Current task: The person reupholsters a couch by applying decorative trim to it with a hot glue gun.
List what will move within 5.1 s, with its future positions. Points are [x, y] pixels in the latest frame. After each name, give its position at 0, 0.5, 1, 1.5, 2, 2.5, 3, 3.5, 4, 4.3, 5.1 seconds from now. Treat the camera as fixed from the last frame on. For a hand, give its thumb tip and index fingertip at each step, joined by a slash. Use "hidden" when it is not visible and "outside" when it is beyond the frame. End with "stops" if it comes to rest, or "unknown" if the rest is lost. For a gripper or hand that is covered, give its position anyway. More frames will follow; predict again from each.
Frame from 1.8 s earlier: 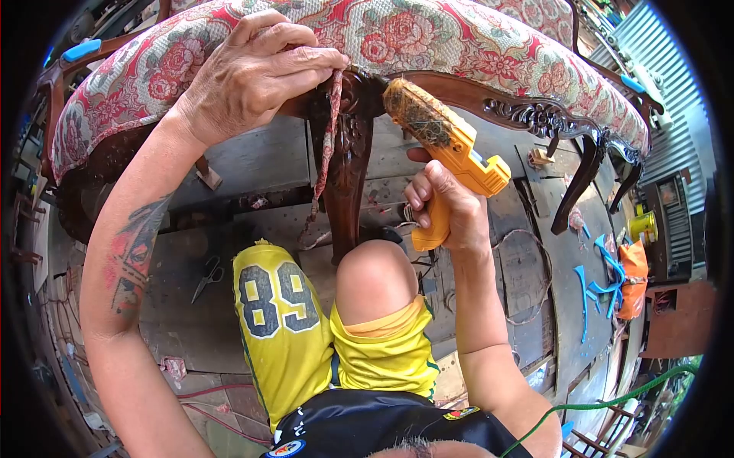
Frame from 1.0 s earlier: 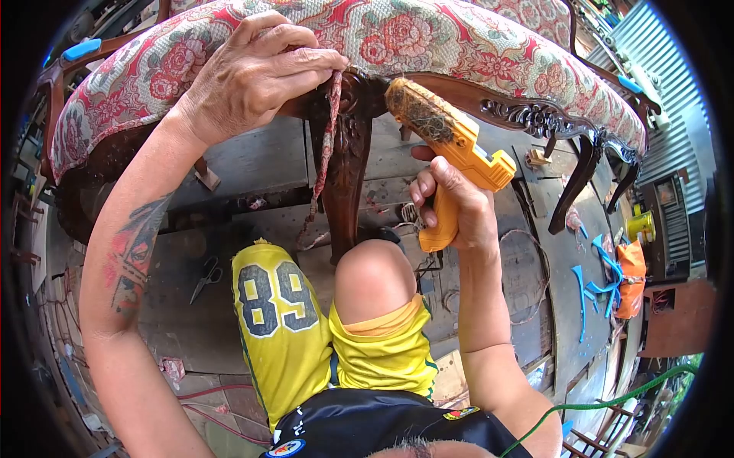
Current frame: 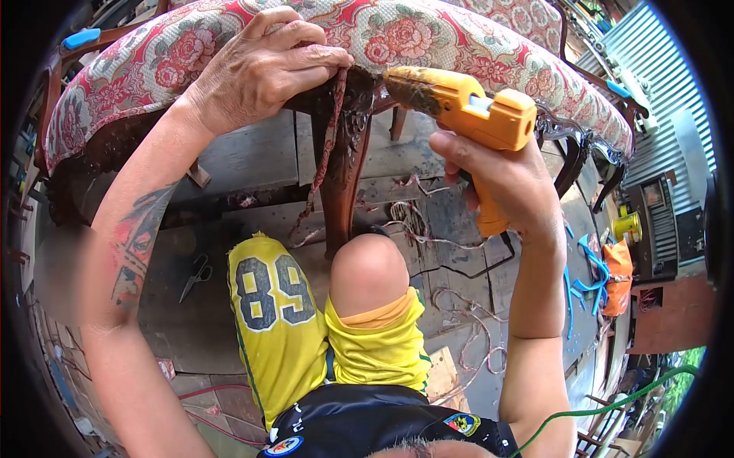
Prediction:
yellow hot glue gun: [473, 109] [513, 224] [500, 359] [425, 380] [450, 400] hidden hidden hidden hidden hidden hidden
red floral fabric trim strip: [330, 137] [331, 139] [306, 158] [329, 144] [335, 140] [364, 155] [381, 146] [385, 146] [384, 150] stops
left hand: [304, 72]/[333, 64] [307, 73]/[338, 62] [335, 67]/[323, 69] [302, 71]/[331, 66] [309, 78]/[338, 67] [314, 82]/[336, 67] [341, 66]/[341, 59] [328, 84]/[355, 61] [336, 87]/[357, 62] stops
right hand: [432, 135]/[438, 129] [471, 243]/[489, 230] [487, 362]/[507, 360] [423, 378]/[452, 378] [348, 93]/[366, 89] [378, 74]/[379, 70] [386, 68]/[383, 57] [384, 76]/[384, 63] [386, 85]/[384, 69] stops

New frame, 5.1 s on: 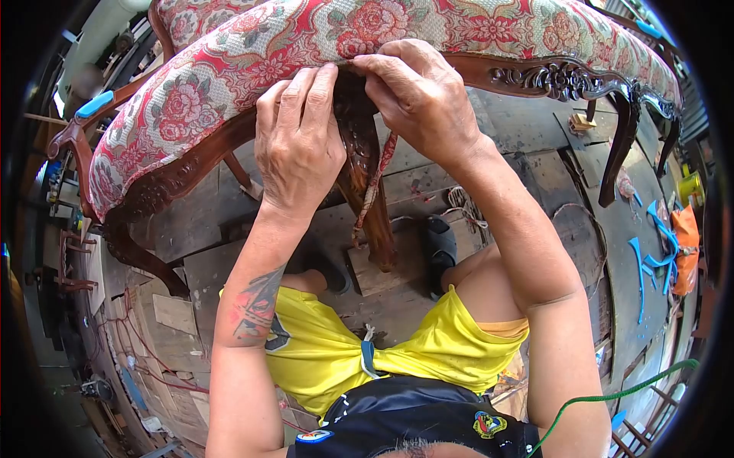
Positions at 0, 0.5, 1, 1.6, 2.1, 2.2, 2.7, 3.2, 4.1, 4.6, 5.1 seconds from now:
red floral fabric trim strip: [387, 155] [387, 160] [387, 159] [386, 159] [387, 164] [388, 163] [390, 163] [388, 169] [384, 173] [381, 176] [378, 180]
left hand: [323, 99]/[333, 66] [322, 100]/[334, 68] [321, 102]/[337, 68] [319, 107]/[339, 65] [320, 109]/[343, 65] [321, 108]/[343, 65] [322, 107]/[342, 66] [327, 107]/[348, 66] [328, 107]/[348, 67] [312, 106]/[321, 80] [327, 109]/[347, 67]
right hand: [368, 86]/[361, 62] [376, 101]/[358, 76] [370, 87]/[362, 65] [374, 98]/[362, 69] [374, 98]/[364, 69] [375, 91]/[368, 67] [375, 94]/[369, 73] [370, 101]/[365, 76] [373, 104]/[359, 71] [374, 102]/[361, 72] [363, 105]/[364, 75]

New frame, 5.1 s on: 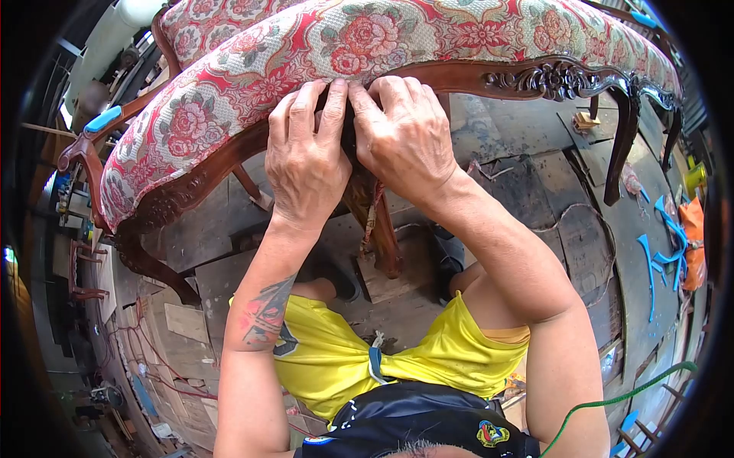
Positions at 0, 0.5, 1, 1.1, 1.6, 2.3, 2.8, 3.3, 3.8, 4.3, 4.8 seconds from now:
left hand: [326, 123]/[342, 81] [332, 124]/[344, 83] [318, 118]/[331, 91] [319, 118]/[328, 91] [314, 116]/[313, 91] [323, 117]/[327, 92] [325, 113]/[338, 89] [336, 111]/[346, 91] [341, 109]/[347, 85] [324, 114]/[339, 89] [324, 113]/[340, 88]

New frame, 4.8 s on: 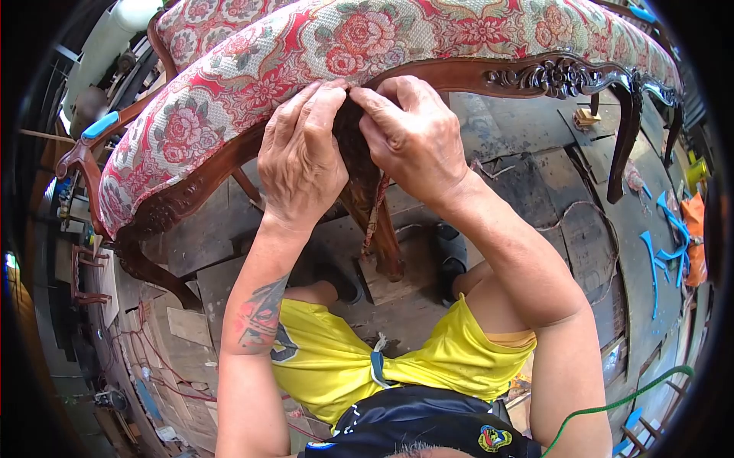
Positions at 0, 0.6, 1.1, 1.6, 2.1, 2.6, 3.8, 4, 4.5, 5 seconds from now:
left hand: [320, 115]/[335, 89] [328, 115]/[342, 93] [334, 113]/[345, 89] [335, 122]/[347, 85] [333, 109]/[332, 93] [339, 108]/[327, 110] [325, 125]/[344, 83] [326, 126]/[346, 83] [324, 124]/[342, 84] [324, 125]/[341, 85]
right hand: [367, 118]/[358, 94] [367, 118]/[362, 93] [367, 120]/[360, 91] [366, 121]/[361, 91] [367, 122]/[361, 91] [369, 121]/[358, 89] [367, 118]/[362, 89] [365, 115]/[362, 90] [366, 111]/[361, 88] [361, 96]/[369, 90]

